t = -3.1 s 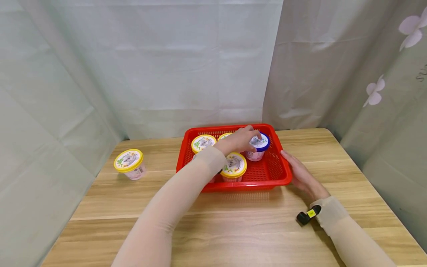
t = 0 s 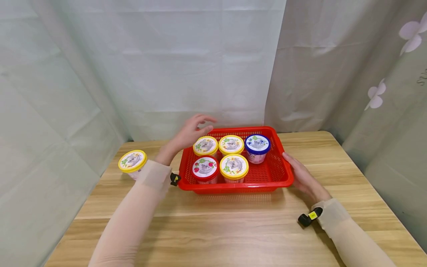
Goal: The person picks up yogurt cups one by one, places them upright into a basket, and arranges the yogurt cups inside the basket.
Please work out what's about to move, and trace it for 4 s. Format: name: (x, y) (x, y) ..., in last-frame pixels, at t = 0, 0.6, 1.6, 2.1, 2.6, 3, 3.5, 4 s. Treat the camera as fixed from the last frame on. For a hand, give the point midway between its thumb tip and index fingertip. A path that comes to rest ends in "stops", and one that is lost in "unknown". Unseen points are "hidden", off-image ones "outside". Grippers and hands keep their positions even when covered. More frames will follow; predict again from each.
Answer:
left hand: (207, 126) (190, 130) (173, 138) (165, 141) (157, 144) (152, 146) (139, 152) (135, 158)

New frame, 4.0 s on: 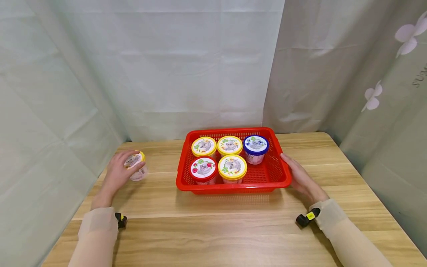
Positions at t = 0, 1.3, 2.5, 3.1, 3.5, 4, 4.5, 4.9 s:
yogurt cup with yellow lid: (135, 166) (135, 165) (140, 160) (146, 152) (152, 148) (158, 143) (164, 139) (172, 136)
left hand: (133, 158) (132, 162) (136, 156) (141, 149) (147, 144) (152, 140) (158, 137) (165, 134)

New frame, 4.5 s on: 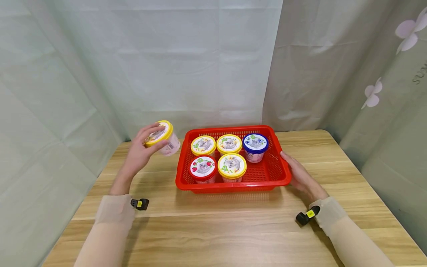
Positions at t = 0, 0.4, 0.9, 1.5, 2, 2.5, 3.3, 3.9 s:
yogurt cup with yellow lid: (162, 138) (169, 136) (177, 134) (188, 134) (197, 133) (204, 133) (215, 133) (222, 133)
left hand: (157, 136) (164, 134) (173, 133) (184, 132) (193, 131) (201, 131) (213, 132) (221, 133)

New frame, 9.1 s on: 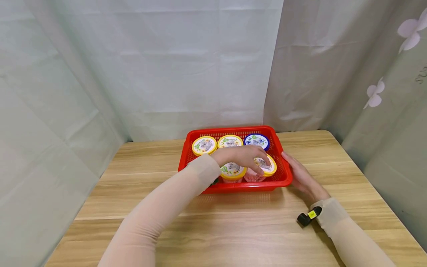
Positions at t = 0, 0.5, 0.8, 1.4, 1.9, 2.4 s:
left hand: (261, 171) (256, 170) (255, 170) (254, 171) (254, 171) (253, 164)

